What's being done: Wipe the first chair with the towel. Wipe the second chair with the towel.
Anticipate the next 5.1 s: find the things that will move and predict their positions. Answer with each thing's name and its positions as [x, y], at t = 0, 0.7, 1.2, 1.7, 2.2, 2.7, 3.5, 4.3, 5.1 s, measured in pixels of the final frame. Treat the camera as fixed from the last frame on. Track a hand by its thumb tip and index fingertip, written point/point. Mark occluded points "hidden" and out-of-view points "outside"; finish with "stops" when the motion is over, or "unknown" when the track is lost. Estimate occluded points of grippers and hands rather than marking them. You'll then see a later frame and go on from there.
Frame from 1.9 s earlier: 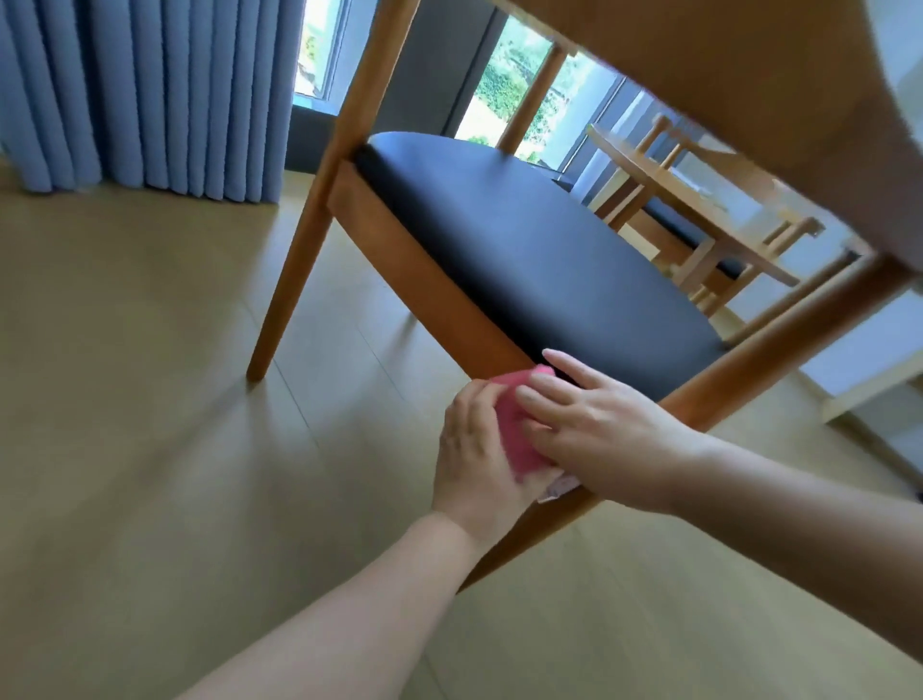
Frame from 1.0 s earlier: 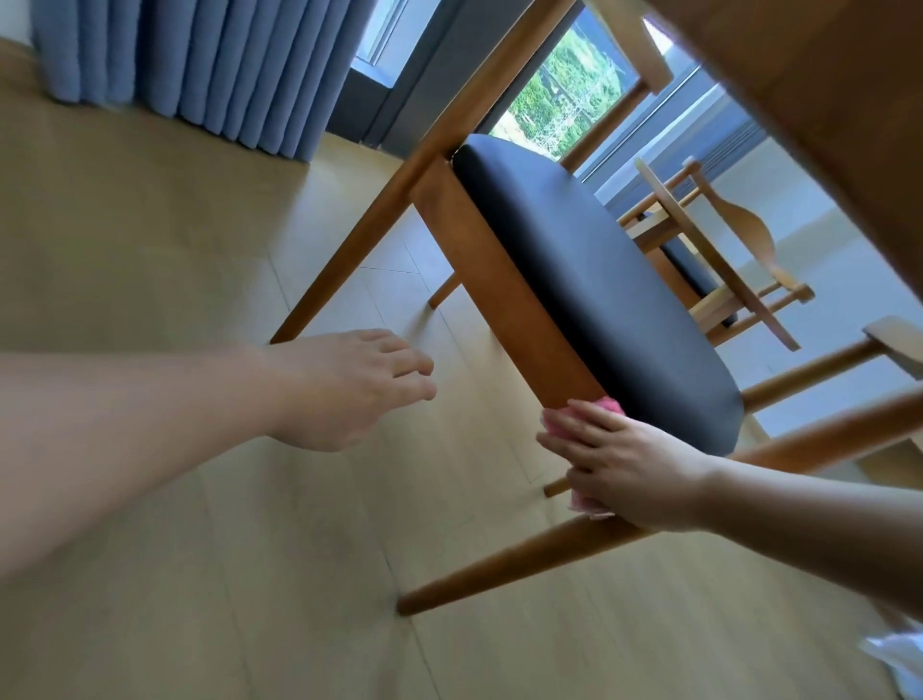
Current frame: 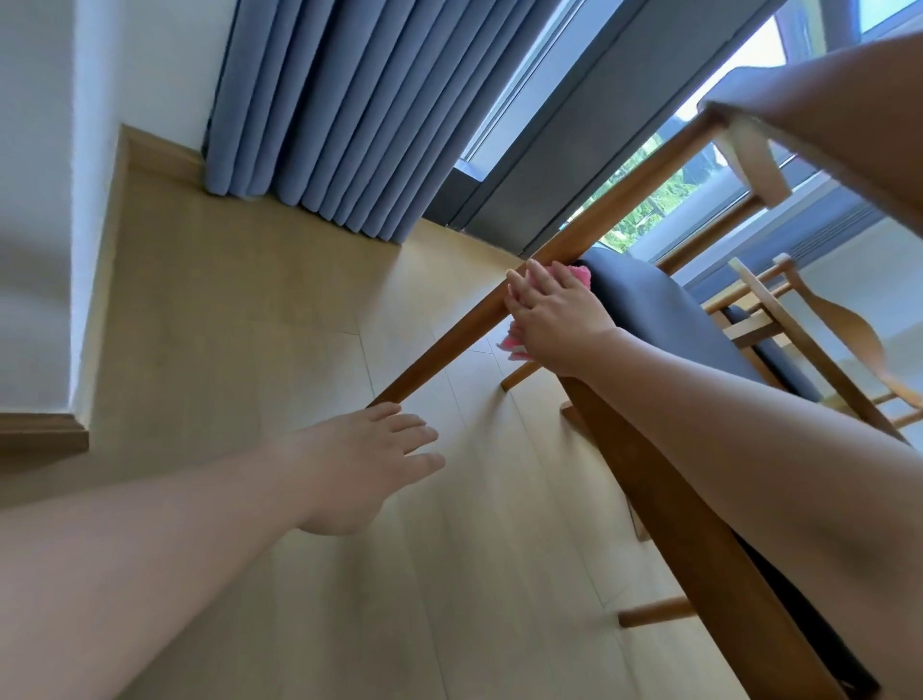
pink towel: [542, 306] [675, 521] [776, 676] [568, 493] hidden hidden outside outside outside
left hand: [393, 471]/[458, 442] [474, 542]/[536, 522] [502, 569]/[563, 549] [531, 549]/[609, 431] unknown
right hand: [511, 323]/[507, 281] [673, 588]/[626, 516] outside [604, 500]/[556, 447] unknown

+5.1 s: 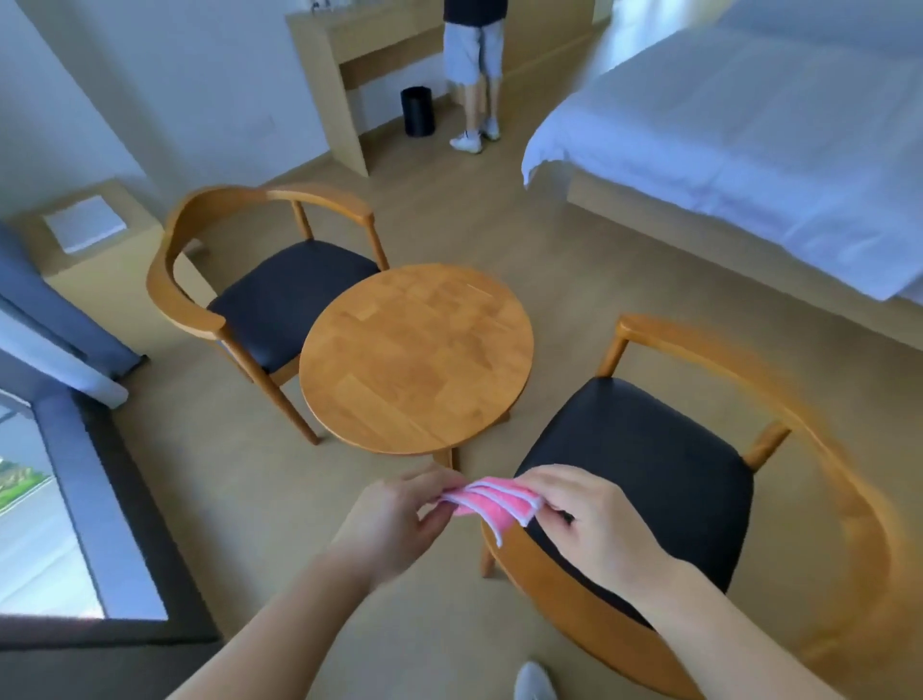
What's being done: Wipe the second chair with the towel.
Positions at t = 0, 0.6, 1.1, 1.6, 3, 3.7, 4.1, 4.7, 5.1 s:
pink towel: [492, 504] [483, 444] [540, 696] outside [639, 682] [508, 547] [495, 520] [489, 541] [501, 522]
left hand: [454, 504]/[469, 486] [463, 420]/[478, 419] [531, 645]/[545, 655] [634, 680]/[669, 695] [508, 611]/[532, 606] [445, 520]/[457, 522] [462, 522]/[474, 527] [445, 513]/[457, 517] [451, 521]/[463, 526]
right hand: [524, 507]/[506, 481] [483, 461]/[501, 440] outside outside [623, 685]/[660, 683] [502, 550]/[498, 539] [489, 538]/[483, 512] [483, 570]/[483, 540] [497, 540]/[495, 517]

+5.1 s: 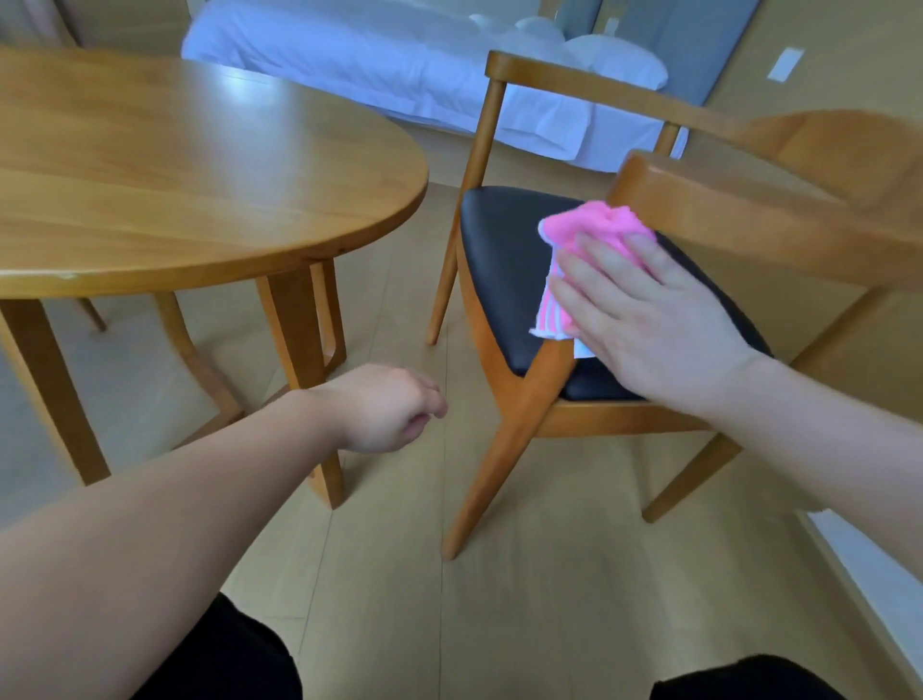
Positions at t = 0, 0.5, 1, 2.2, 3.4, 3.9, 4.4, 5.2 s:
pink towel: [586, 260] [526, 387] [551, 421] [590, 421] [749, 416] [579, 422] [701, 409] [857, 328]
left hand: [430, 412]/[451, 412] [462, 434]/[485, 437] [488, 475]/[508, 484] [468, 478]/[503, 474] [590, 502]/[624, 500] [498, 524]/[532, 527] [574, 502]/[604, 506] [666, 455]/[683, 466]
right hand: [586, 309]/[567, 262] [559, 424]/[512, 403] [582, 464]/[548, 431] [571, 422]/[604, 404] [715, 410]/[749, 408] [538, 451]/[564, 409] [662, 422]/[704, 401] [841, 335]/[890, 319]

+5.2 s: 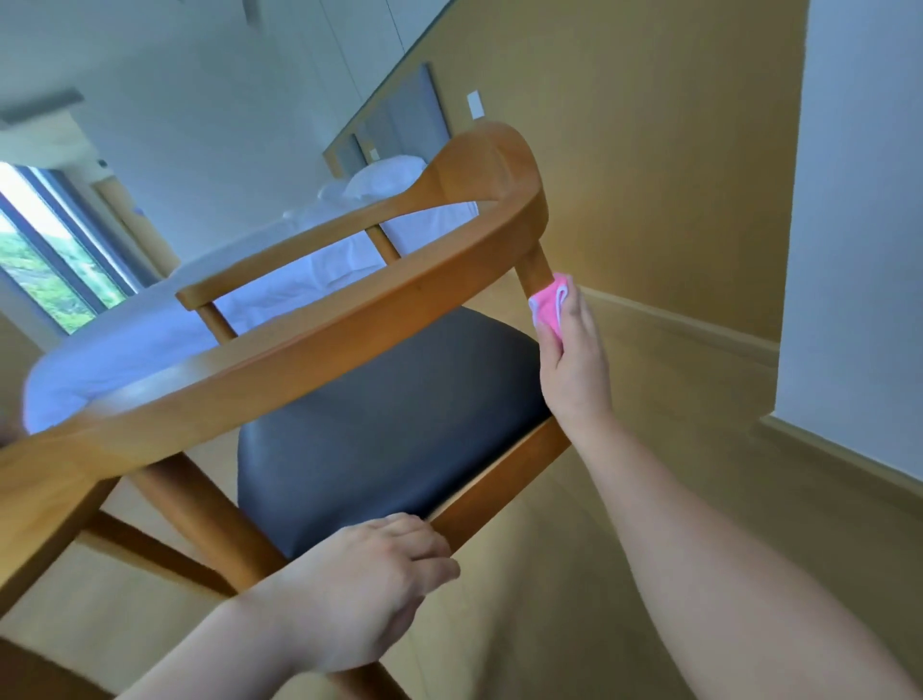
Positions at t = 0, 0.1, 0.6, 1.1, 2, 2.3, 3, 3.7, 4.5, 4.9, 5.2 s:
pink towel: [551, 303] [542, 282] [567, 349] [576, 364] [589, 389] [595, 354] outside hidden hidden hidden hidden
left hand: [425, 594]/[467, 579] [429, 581]/[473, 562] [429, 562]/[469, 540] [433, 524]/[473, 493] [449, 513]/[485, 476] [472, 471]/[508, 449] outside unknown
right hand: [543, 319]/[568, 276] [531, 297]/[556, 250] [554, 355]/[585, 317] [562, 367]/[588, 332] [577, 383]/[597, 351] [596, 328]/[595, 328] outside unknown

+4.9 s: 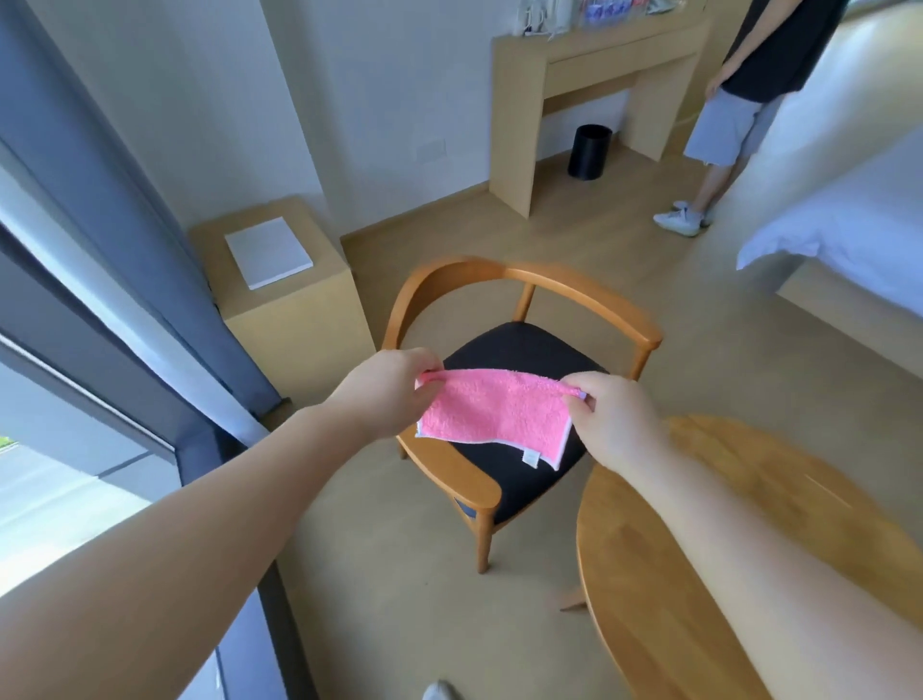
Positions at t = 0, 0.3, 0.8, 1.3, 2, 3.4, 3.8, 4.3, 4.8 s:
pink towel: [498, 413] [489, 390] [462, 374] [450, 393] [458, 394] [441, 399] [472, 366] [519, 334] [501, 343]
left hand: [443, 373]/[448, 371] [445, 353]/[448, 352] [416, 356]/[425, 351] [407, 357]/[411, 351] [405, 365]/[420, 357] [417, 353]/[428, 341] [416, 339]/[429, 334] stops
right hand: [568, 392]/[558, 374] [546, 374]/[539, 363] [505, 358]/[498, 362] [484, 395]/[478, 398] [439, 403]/[439, 394] [429, 409]/[412, 399] [469, 367]/[451, 351] [520, 339]/[510, 323] [492, 347]/[478, 337]

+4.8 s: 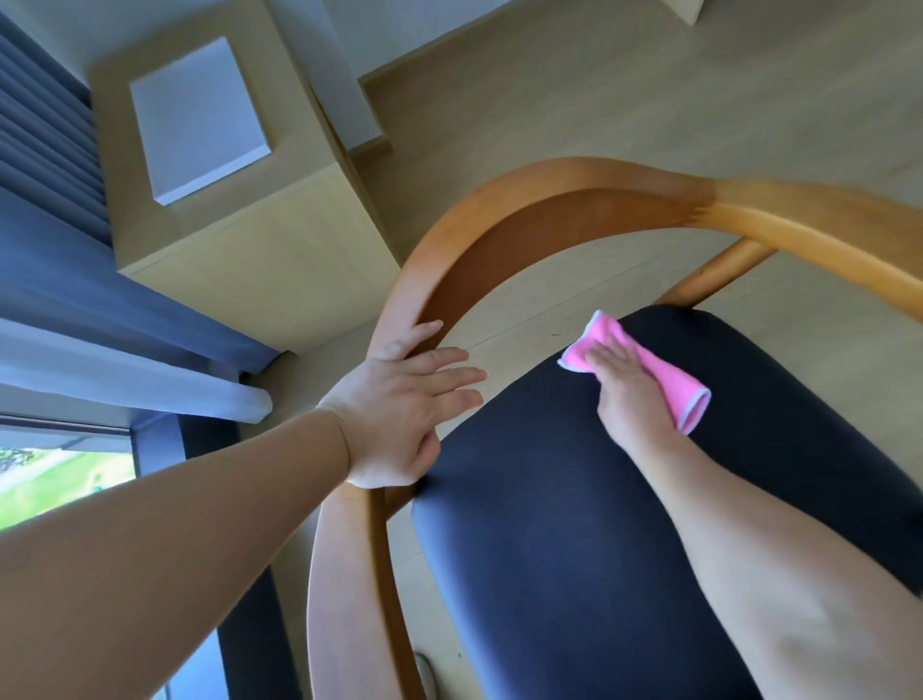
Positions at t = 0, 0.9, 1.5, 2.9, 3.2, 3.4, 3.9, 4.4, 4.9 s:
pink towel: [642, 369] [485, 512] [673, 380] [520, 595] [537, 624] [550, 645] outside [551, 491] [617, 681]
left hand: [430, 429]/[470, 401] [435, 424]/[473, 400] [429, 480]/[455, 435] [456, 692]/[485, 612] [447, 676]/[477, 603] [449, 673]/[476, 603] [452, 672]/[472, 593] [444, 664]/[470, 586] [447, 666]/[472, 586]
right hand: [619, 378]/[588, 346] [479, 542]/[452, 513] [675, 395]/[654, 358] [478, 655]/[457, 629] unknown

